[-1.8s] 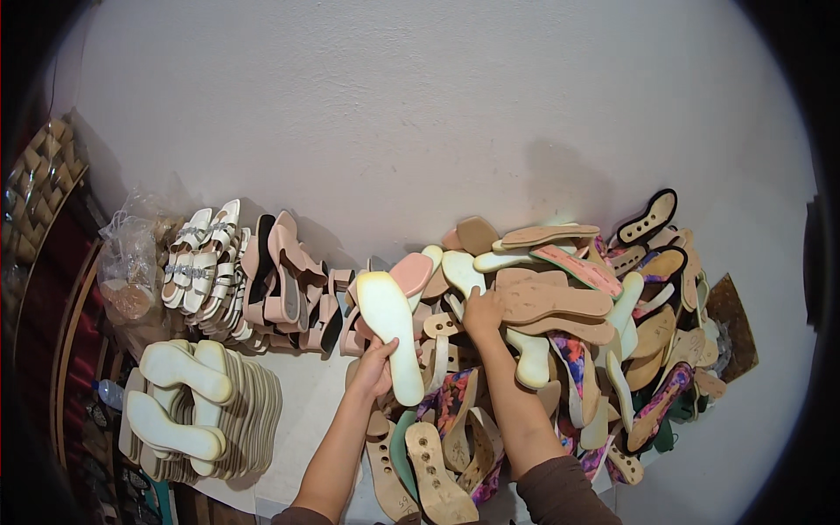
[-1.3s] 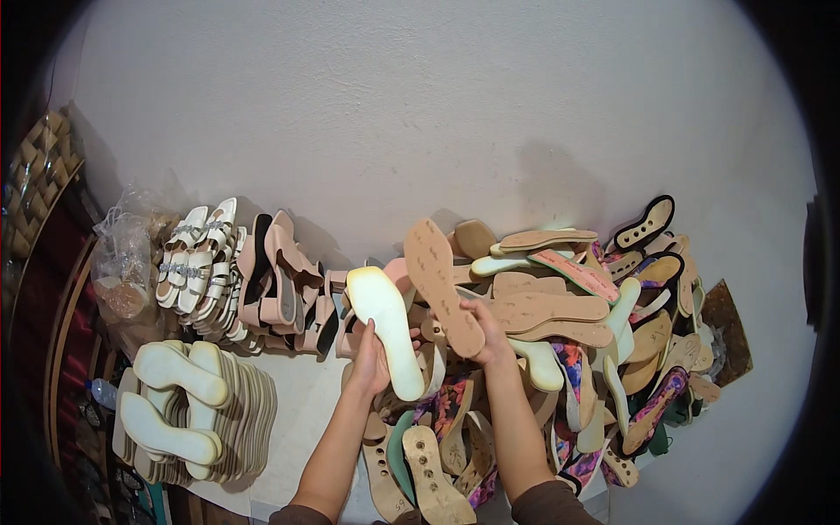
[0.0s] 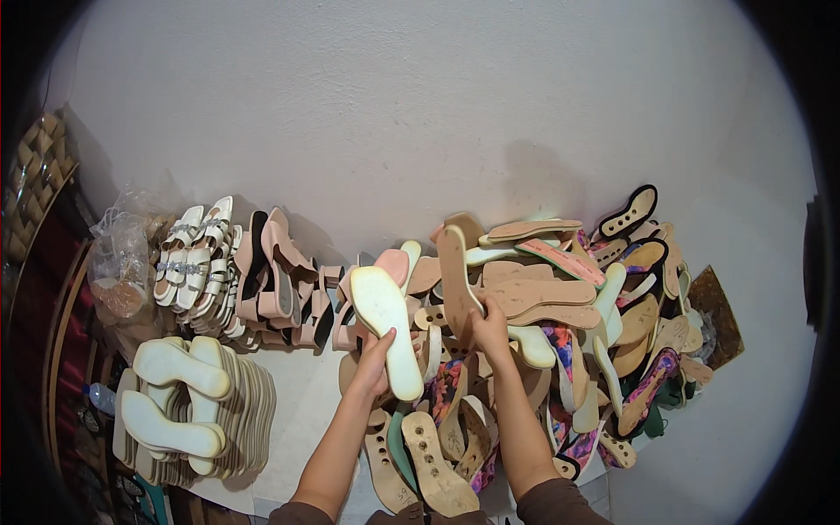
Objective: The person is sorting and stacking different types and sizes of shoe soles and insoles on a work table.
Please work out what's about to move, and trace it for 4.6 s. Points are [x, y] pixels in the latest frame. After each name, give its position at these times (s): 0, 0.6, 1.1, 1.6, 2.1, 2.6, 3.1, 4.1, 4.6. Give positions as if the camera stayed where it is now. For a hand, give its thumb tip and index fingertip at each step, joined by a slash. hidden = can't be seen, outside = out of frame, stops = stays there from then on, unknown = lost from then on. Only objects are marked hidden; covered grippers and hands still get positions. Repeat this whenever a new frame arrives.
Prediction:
white insole bunch: [387, 329] [391, 342] [380, 364] [281, 396] [142, 344] [166, 349] [171, 352] stops
white insole with tan back: [458, 282] [425, 352] [432, 344] [312, 391] [147, 331] [158, 335] [161, 337] [134, 407] [142, 430]
left hand: [393, 330]/[394, 321] [409, 362]/[403, 339] [388, 373]/[385, 360] [311, 416]/[308, 394] [130, 369]/[126, 338] [139, 350]/[144, 342] [147, 357]/[147, 348] [93, 380]/[102, 363] [113, 398]/[120, 383]
right hand: [472, 311]/[474, 303] [445, 360]/[451, 333] [426, 401]/[441, 355] [348, 444]/[348, 378] [203, 381]/[195, 288] [201, 375]/[185, 310] [206, 378]/[187, 321] [196, 436]/[168, 388] [204, 452]/[177, 407]

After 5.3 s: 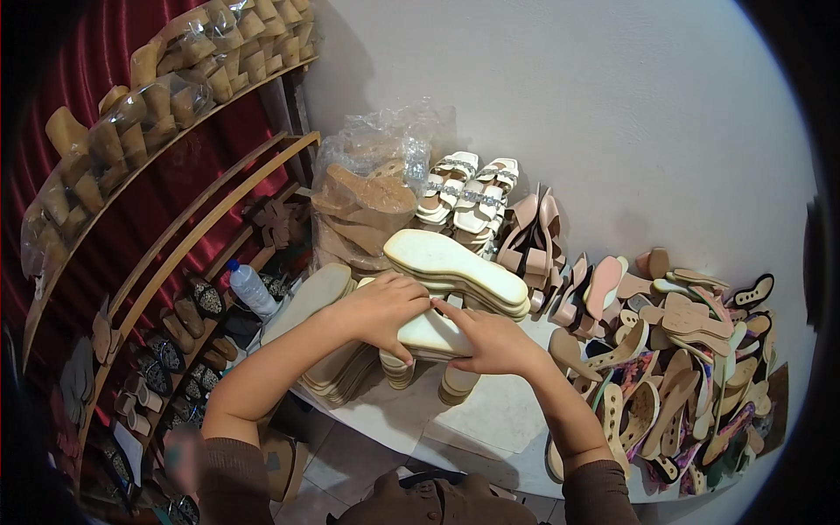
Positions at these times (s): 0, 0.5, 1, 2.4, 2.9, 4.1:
white insole with tan back: [428, 331] [428, 331] [433, 333] [447, 328] stops
bunch of tan-backed white insoles: [696, 319] [696, 319] [696, 319] [696, 319] [689, 323] [716, 346]
left hand: [406, 359]/[428, 303] [406, 356]/[429, 305] [413, 361]/[437, 300] [644, 430]/[644, 422] [688, 342]/[683, 337] [712, 348]/[704, 333]
right hand: [455, 365]/[439, 299] [457, 363]/[443, 302] [461, 366]/[455, 304] [647, 428]/[645, 421] [694, 350]/[697, 322] [726, 359]/[724, 342]

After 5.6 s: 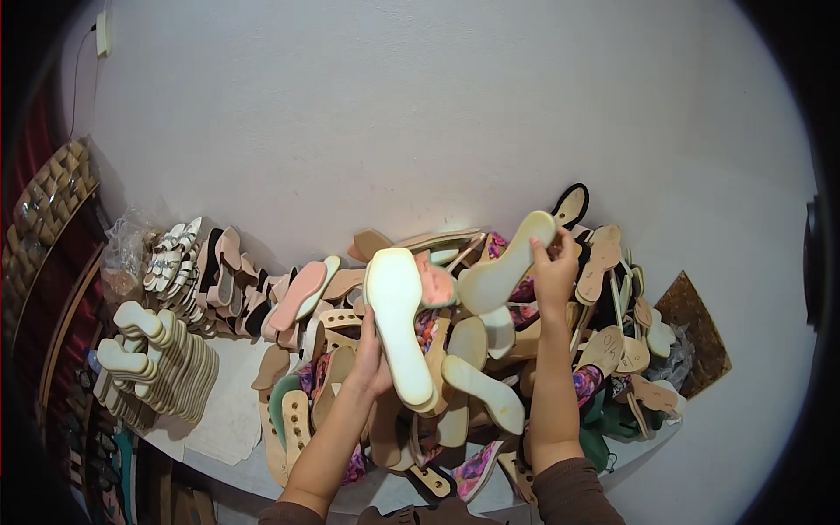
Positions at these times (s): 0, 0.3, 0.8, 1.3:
bunch of tan-backed white insoles: [400, 324] [396, 318] [340, 326] [231, 424]
white insole with yellowed edge: [505, 266] [452, 273] [373, 322] [240, 384]
left hand: [365, 305]/[413, 313] [368, 313]/[408, 313] [367, 348]/[369, 335] [240, 425]/[240, 415]
right hand: [533, 239]/[544, 230] [500, 313]/[511, 297] [380, 391]/[397, 346] [259, 418]/[261, 385]

